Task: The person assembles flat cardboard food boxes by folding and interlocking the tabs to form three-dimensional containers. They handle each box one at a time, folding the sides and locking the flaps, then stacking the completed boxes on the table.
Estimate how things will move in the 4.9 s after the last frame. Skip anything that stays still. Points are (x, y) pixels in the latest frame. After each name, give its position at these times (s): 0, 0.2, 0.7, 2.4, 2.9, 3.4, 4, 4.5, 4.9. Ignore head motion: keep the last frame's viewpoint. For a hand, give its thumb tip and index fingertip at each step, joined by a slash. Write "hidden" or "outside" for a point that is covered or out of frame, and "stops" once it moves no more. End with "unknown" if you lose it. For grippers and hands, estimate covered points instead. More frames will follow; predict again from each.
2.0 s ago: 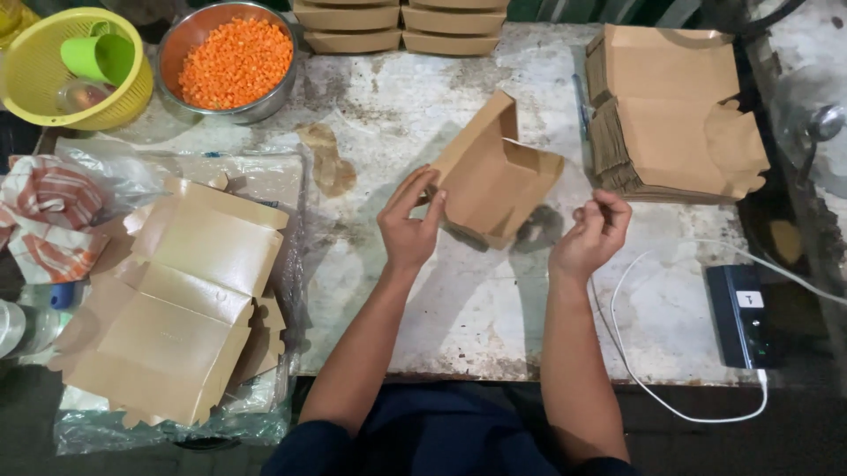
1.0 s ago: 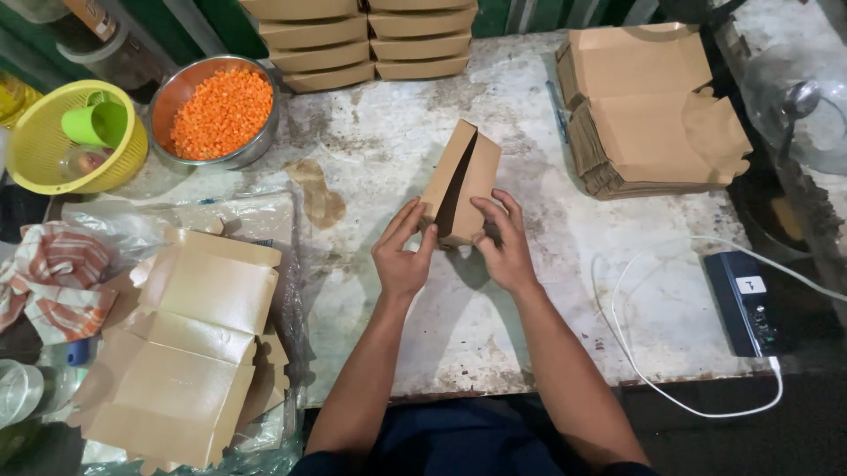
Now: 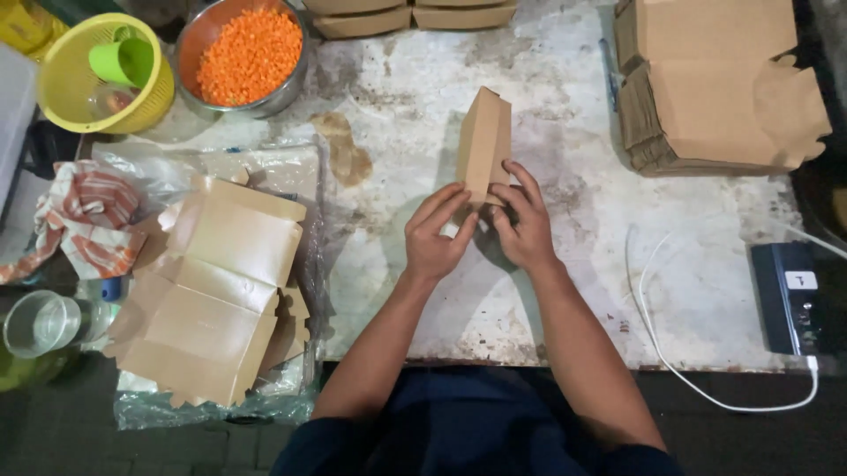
brown cardboard food box: (484, 145) (481, 146) (482, 153) outside hidden hidden hidden hidden hidden
brown cardboard food box: (721, 73) (721, 73) (721, 73) (721, 73) (721, 73) (730, 68) (692, 19) (518, 128) (508, 145)
left hand: (477, 209)/(469, 188) (483, 213)/(475, 193) (487, 209)/(469, 193) outside outside (698, 154)/(696, 133) (633, 58)/(628, 60) (446, 195)/(456, 182) (409, 141)/(427, 140)
right hand: (497, 203)/(491, 186) (493, 202)/(487, 180) (492, 214)/(505, 174) (495, 196)/(487, 201) (495, 200)/(487, 198) (488, 202)/(490, 191) (511, 176)/(500, 176) (575, 145)/(543, 142) (532, 166)/(545, 160)

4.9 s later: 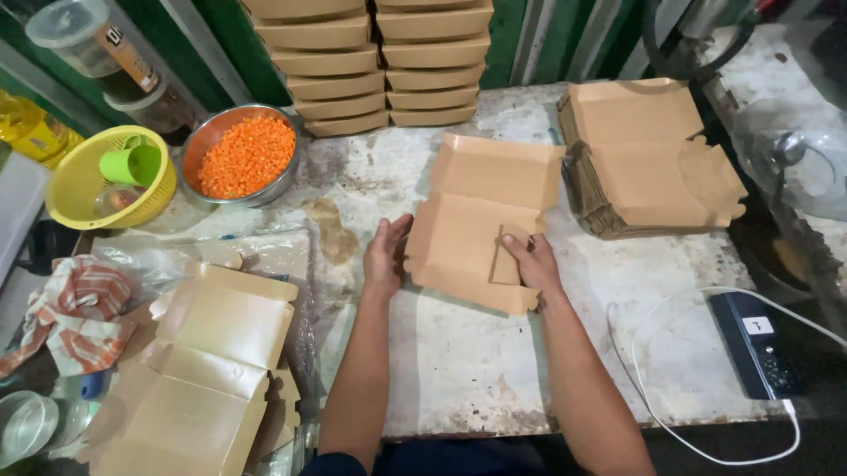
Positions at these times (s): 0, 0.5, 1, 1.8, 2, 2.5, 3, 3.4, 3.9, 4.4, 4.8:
brown cardboard food box: (483, 218) (493, 206) (483, 204) (484, 202) (482, 216) (511, 241) stops
left hand: (394, 220)/(410, 217) (445, 239)/(456, 247) (432, 236)/(438, 235) (472, 293)/(479, 289) (452, 301)/(457, 302) (454, 279)/(429, 259) (464, 268)/(458, 261) (453, 278)/(465, 273) (456, 277)/(463, 277) stops
right hand: (505, 235)/(517, 230) (520, 231)/(528, 247) (494, 246)/(503, 242) (494, 259)/(504, 255) (475, 270)/(472, 252) (482, 266)/(482, 264) (483, 265)/(481, 255) (478, 268)/(470, 265) (478, 271)/(471, 272) (472, 274)/(473, 267) (467, 282)/(471, 272)

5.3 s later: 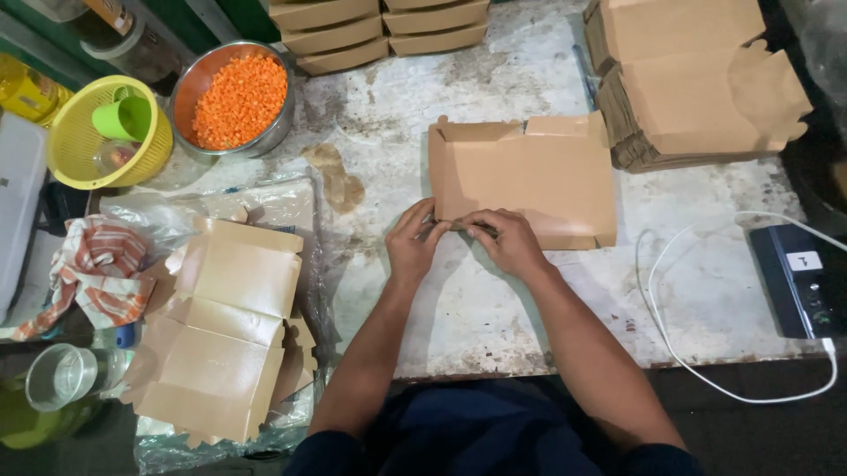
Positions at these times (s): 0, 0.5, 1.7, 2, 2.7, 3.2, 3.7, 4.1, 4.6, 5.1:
brown cardboard food box: (523, 180) (526, 171) (550, 190) (531, 177) (498, 173) (495, 171) (498, 168) (487, 174) (466, 185) (464, 195)
left hand: (448, 221)/(430, 199) (460, 237)/(450, 223) (505, 280)/(514, 262) (490, 262)/(493, 234) (463, 240)/(456, 246) (464, 234)/(463, 238) (476, 233)/(474, 236) (499, 230)/(506, 210) (485, 229)/(500, 216) (470, 247)/(488, 236)
right hand: (467, 228)/(463, 221) (480, 237)/(479, 234) (513, 236)/(509, 211) (509, 227)/(515, 200) (492, 223)/(493, 212) (489, 225)/(490, 217) (487, 228)/(487, 212) (493, 233)/(498, 194) (499, 220)/(499, 214) (492, 229)/(488, 230)

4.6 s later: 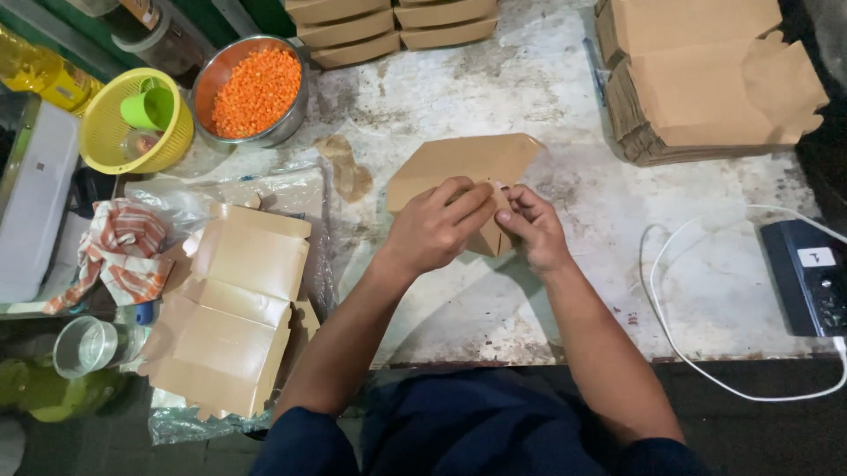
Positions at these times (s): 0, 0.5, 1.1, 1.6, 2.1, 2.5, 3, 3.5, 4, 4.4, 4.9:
brown cardboard food box: (466, 175) (463, 184) (454, 197) (453, 197) (462, 197) (469, 173) (451, 177) (428, 195) (445, 230) (463, 231) (433, 228)
left hand: (480, 216)/(496, 204) (464, 232)/(483, 223) (465, 248)/(471, 250) (470, 254)/(474, 250) (474, 239)/(446, 199) (485, 245)/(450, 190) (457, 242)/(432, 195) (422, 223)/(389, 183) (397, 198)/(391, 223) (434, 190)/(400, 175) (528, 238)/(500, 233)
right hand: (499, 212)/(500, 206) (491, 220)/(488, 221) (484, 235)/(488, 223) (483, 237)/(486, 225) (480, 237)/(485, 230) (475, 253)/(477, 251) (448, 253)/(448, 258) (439, 274)/(422, 275) (552, 185)/(533, 165) (519, 194)/(525, 192) (487, 219)/(524, 202)

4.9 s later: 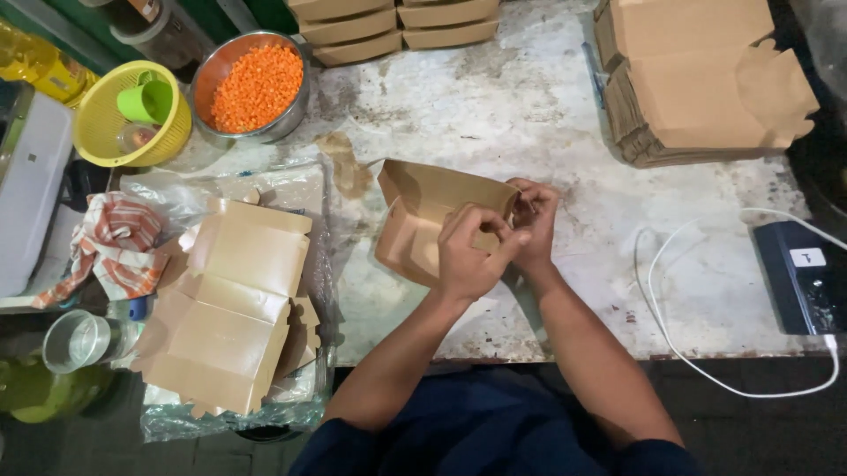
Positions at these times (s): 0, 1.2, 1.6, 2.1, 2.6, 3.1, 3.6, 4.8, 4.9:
brown cardboard food box: (437, 222) (417, 222) (414, 228) (416, 232) (425, 228) (454, 235) (474, 246) (545, 215) (540, 199)
left hand: (533, 232)/(505, 227) (479, 211)/(478, 214) (480, 216)/(478, 214) (482, 215)/(482, 216) (494, 222)/(489, 217) (467, 211)/(461, 200) (441, 205)/(447, 193) (493, 251)/(504, 237) (495, 248)/(503, 238)
right hand: (490, 215)/(527, 198) (494, 218)/(496, 211) (486, 224)/(492, 213) (491, 218)/(489, 213) (491, 219)/(504, 201) (504, 205)/(509, 189) (516, 202)/(524, 194) (502, 240)/(509, 209) (504, 229)/(510, 219)

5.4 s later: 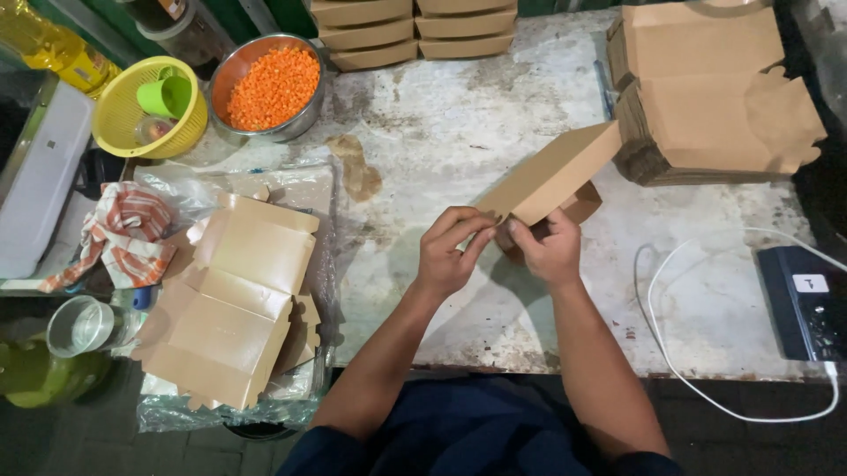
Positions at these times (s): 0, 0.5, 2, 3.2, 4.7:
brown cardboard food box: (545, 188) (547, 186) (534, 193) (453, 212) (407, 212)
left hand: (492, 226)/(494, 220) (485, 220)/(490, 217) (496, 223)/(488, 220) (395, 180)/(375, 147) (460, 236)/(464, 240)
right hand: (514, 222)/(521, 211) (508, 218)/(503, 220) (499, 228)/(489, 217) (524, 212)/(523, 196) (475, 243)/(476, 231)

